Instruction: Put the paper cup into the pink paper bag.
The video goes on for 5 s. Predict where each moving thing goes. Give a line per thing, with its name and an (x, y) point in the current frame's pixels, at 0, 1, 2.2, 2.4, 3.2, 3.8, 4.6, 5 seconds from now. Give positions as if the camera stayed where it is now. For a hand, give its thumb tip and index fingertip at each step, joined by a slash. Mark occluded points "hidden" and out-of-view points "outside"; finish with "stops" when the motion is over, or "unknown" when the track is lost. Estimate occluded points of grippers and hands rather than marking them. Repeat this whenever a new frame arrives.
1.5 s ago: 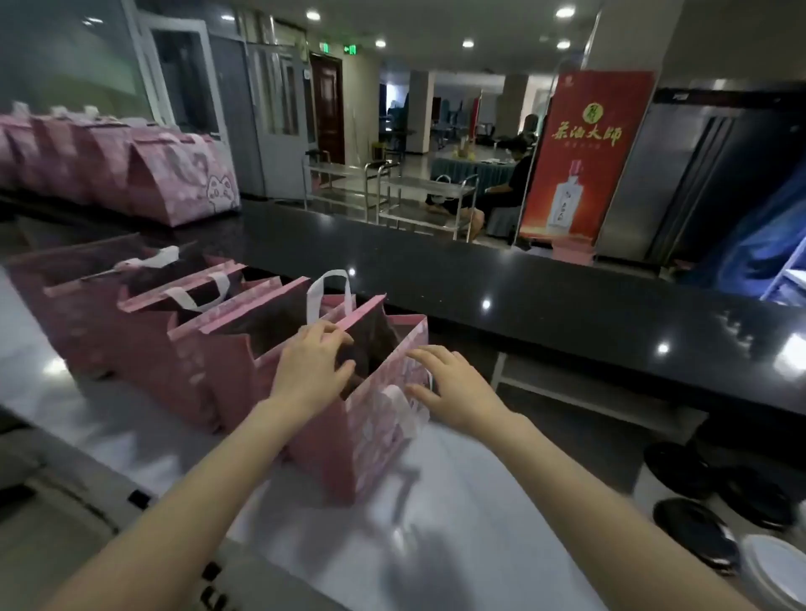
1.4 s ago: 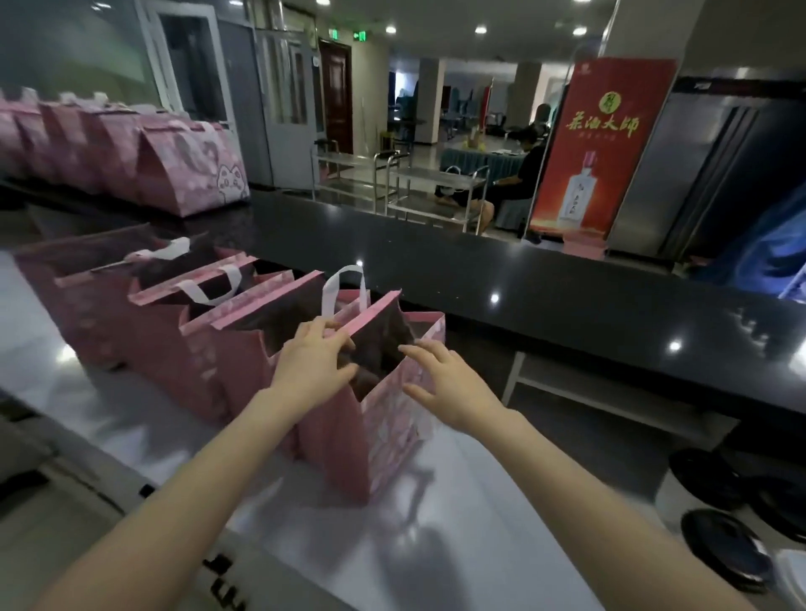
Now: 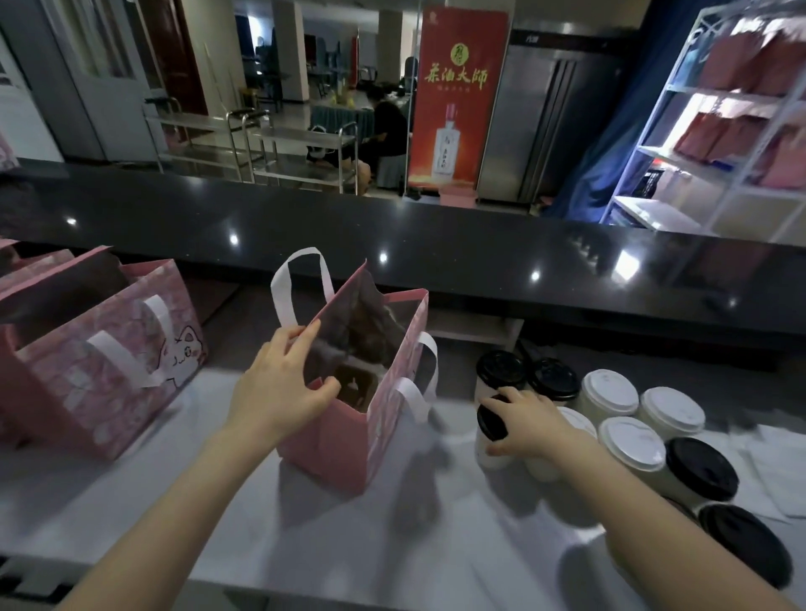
pink paper bag with cat print: (359, 388) (312, 444) (294, 443) (292, 443) (317, 418) (348, 388) (391, 366) (388, 379)
white paper cup with black lid: (495, 435) (329, 411) (287, 477) (284, 481) (319, 444) (357, 424) (375, 416) (380, 432)
left hand: (333, 376)/(316, 318) (303, 506)/(264, 386) (236, 553)/(201, 408) (235, 554)/(204, 405) (273, 489)/(221, 392) (313, 486)/(266, 364) (357, 440)/(303, 341) (373, 450)/(326, 346)
right hand: (488, 450)/(479, 396) (351, 467)/(329, 340) (294, 510)/(264, 441) (290, 514)/(258, 449) (324, 457)/(298, 420) (358, 420)/(333, 401) (361, 401)/(353, 369) (550, 394)/(547, 377)

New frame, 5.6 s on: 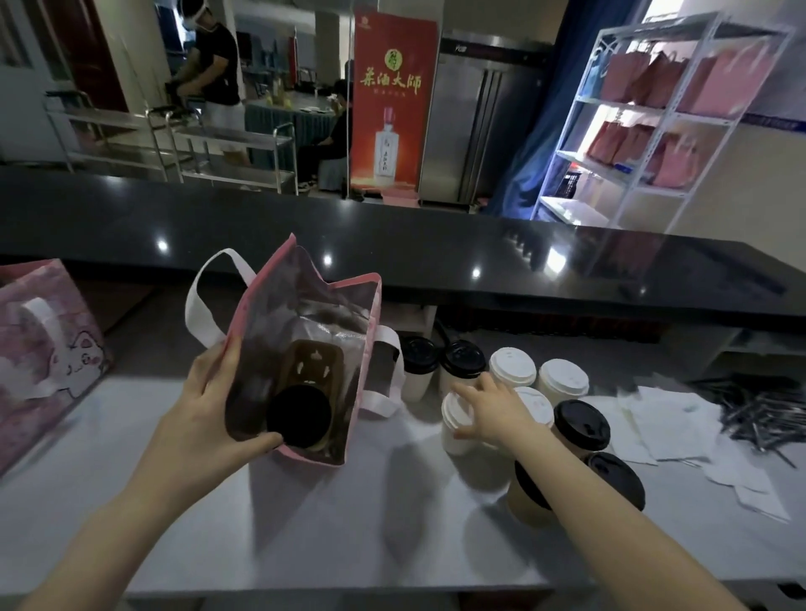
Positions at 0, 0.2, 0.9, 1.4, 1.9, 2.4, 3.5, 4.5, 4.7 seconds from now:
pink paper bag with cat print: (306, 363) (296, 360) (319, 370) (333, 369) (332, 370) (332, 371) (347, 388) (333, 392) (341, 393)
white paper cup with white lid: (460, 422) (459, 424) (250, 355) (259, 365) (271, 370) (281, 368) (293, 363) hidden hidden
left hand: (281, 442)/(239, 330) (282, 447)/(230, 336) (257, 465)/(193, 349) (248, 472)/(167, 362) (239, 473)/(163, 361) (236, 461)/(164, 351) (232, 372)/(211, 313) (221, 440)/(210, 378) (232, 428)/(215, 372)
right hand: (453, 432)/(452, 384) (457, 443)/(447, 394) (262, 389)/(234, 304) (265, 386)/(249, 330) (282, 391)/(263, 338) (286, 380)/(270, 340) (290, 352)/(298, 349) (262, 404)/(250, 372) (343, 406)/(333, 379)

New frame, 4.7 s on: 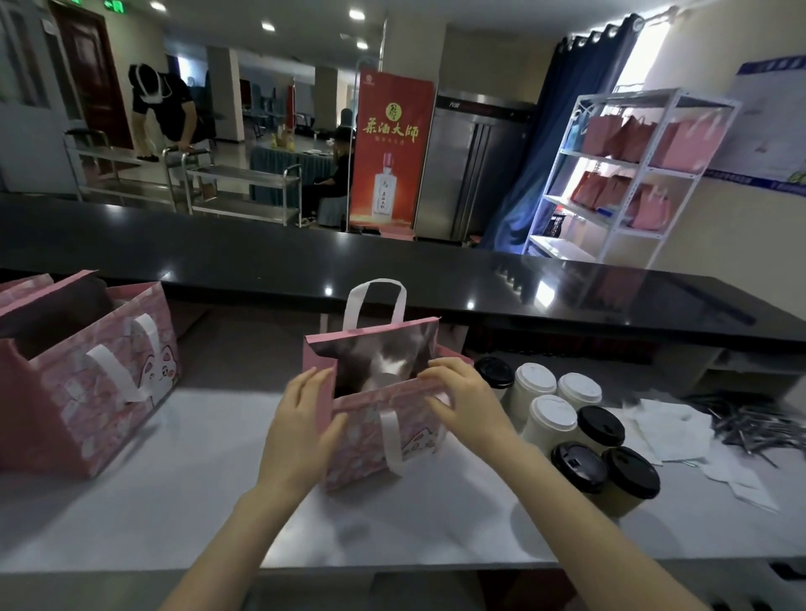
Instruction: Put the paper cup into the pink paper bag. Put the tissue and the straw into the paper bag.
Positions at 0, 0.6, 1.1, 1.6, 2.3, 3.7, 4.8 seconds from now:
pink paper bag with cat print: (382, 406) (349, 415) (349, 415) (349, 415) (349, 415) (349, 415) (367, 423)
white tissue: (674, 430) (674, 430) (674, 430) (665, 432) (673, 442) (478, 372) (379, 396)
left hand: (342, 414)/(327, 369) (624, 448)/(628, 434) (690, 425)/(684, 413) (661, 416)/(648, 392) (666, 420)/(664, 414) (430, 365)/(435, 360) (389, 408)/(353, 329)
right hand: (429, 396)/(419, 375) (700, 466)/(685, 456) (734, 448)/(723, 432) (678, 420)/(674, 395) (681, 421)/(680, 418) (495, 348)/(492, 344) (389, 368)/(372, 354)

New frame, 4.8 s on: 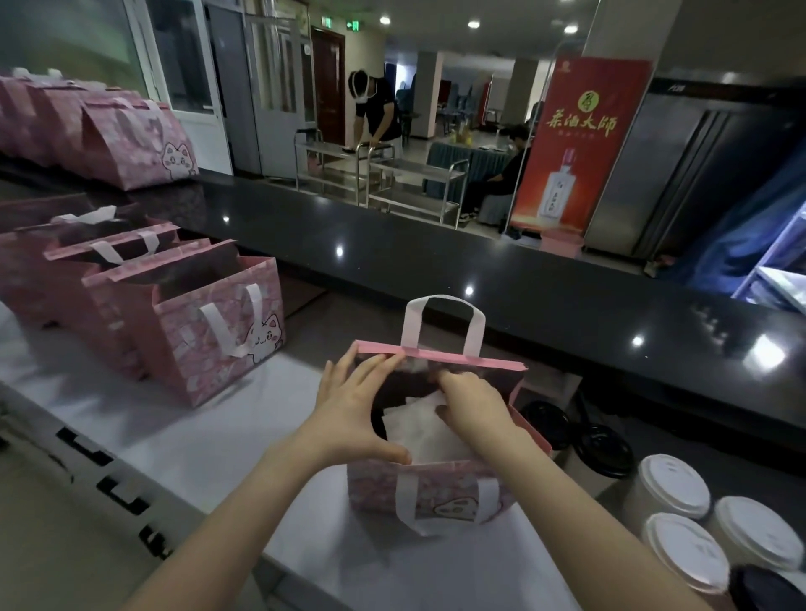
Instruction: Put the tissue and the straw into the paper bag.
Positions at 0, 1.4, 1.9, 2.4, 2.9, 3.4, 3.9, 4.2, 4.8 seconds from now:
pink paper bag with cat print: (435, 447) hidden hidden hidden hidden (420, 425) (420, 425) (420, 425) (431, 439)
wrapped black straw: hidden hidden hidden hidden outside outside (684, 522) (470, 358) (410, 394)
left hand: (411, 456)/(402, 348) outside outside outside outside outside (628, 528)/(623, 509) (396, 395)/(397, 373) (378, 406)/(366, 371)
right hand: (445, 403)/(432, 380) outside outside outside outside outside (721, 524)/(705, 506) (499, 389)/(493, 370) (448, 383)/(432, 383)

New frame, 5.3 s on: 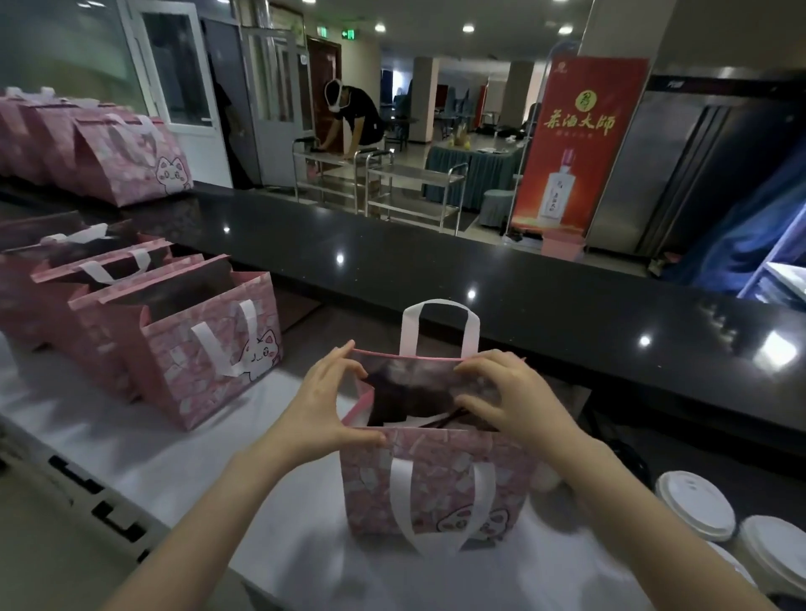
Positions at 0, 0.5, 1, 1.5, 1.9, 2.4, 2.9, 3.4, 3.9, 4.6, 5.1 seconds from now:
pink paper bag with cat print: (435, 460) (436, 435) (448, 448) (441, 447) (436, 450) (436, 455) (436, 460) (434, 460) (432, 456) (406, 432) (386, 436)
left hand: (387, 443)/(372, 378) (384, 372)/(384, 323) (408, 364)/(418, 329) (407, 375)/(390, 361) (390, 375)/(388, 360) (401, 383)/(413, 369) (428, 388)/(427, 388) (439, 385)/(430, 380) (394, 385)/(393, 380) (371, 419)/(367, 401) (341, 491)/(338, 431)
right hand: (456, 398)/(454, 366) (479, 410)/(477, 336) (483, 400)/(490, 343) (492, 407)/(494, 377) (494, 394)/(493, 387) (502, 402)/(499, 373) (475, 402)/(474, 398) (451, 387)/(459, 393) (504, 414)/(505, 409) (434, 448)/(451, 415) (364, 526)/(420, 450)

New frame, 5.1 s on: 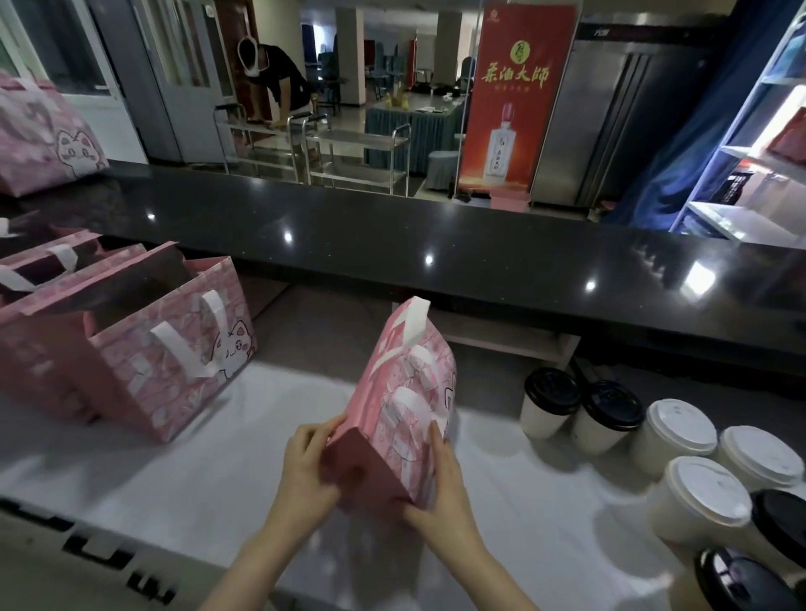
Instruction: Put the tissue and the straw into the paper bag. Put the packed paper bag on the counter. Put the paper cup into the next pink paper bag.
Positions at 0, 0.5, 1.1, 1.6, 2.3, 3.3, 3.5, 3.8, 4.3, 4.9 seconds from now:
pink paper bag with cat print: (394, 413) (395, 356) (614, 249) (649, 233) (651, 226) stops
pink paper bag with cat print: (154, 346) (154, 346) (154, 346) (154, 346) (154, 346) (111, 338) (124, 338) (133, 333) (296, 391) (428, 431)
left hand: (358, 476)/(344, 416) (389, 459)/(327, 371) (583, 303)/(573, 222) (609, 277)/(611, 216) (551, 291)/(561, 273) (88, 316)/(77, 302) (94, 310)/(88, 294) (119, 320)/(104, 290) (283, 375)/(257, 326) (402, 411)/(374, 357)
right hand: (390, 506)/(432, 421) (417, 456)/(472, 369) (631, 314)/(677, 255) (670, 283)/(691, 232) (649, 303)/(659, 280) (114, 336)/(131, 290) (131, 334)/(125, 298) (173, 331)/(171, 329) (345, 391)/(342, 385) (583, 466)/(578, 407)

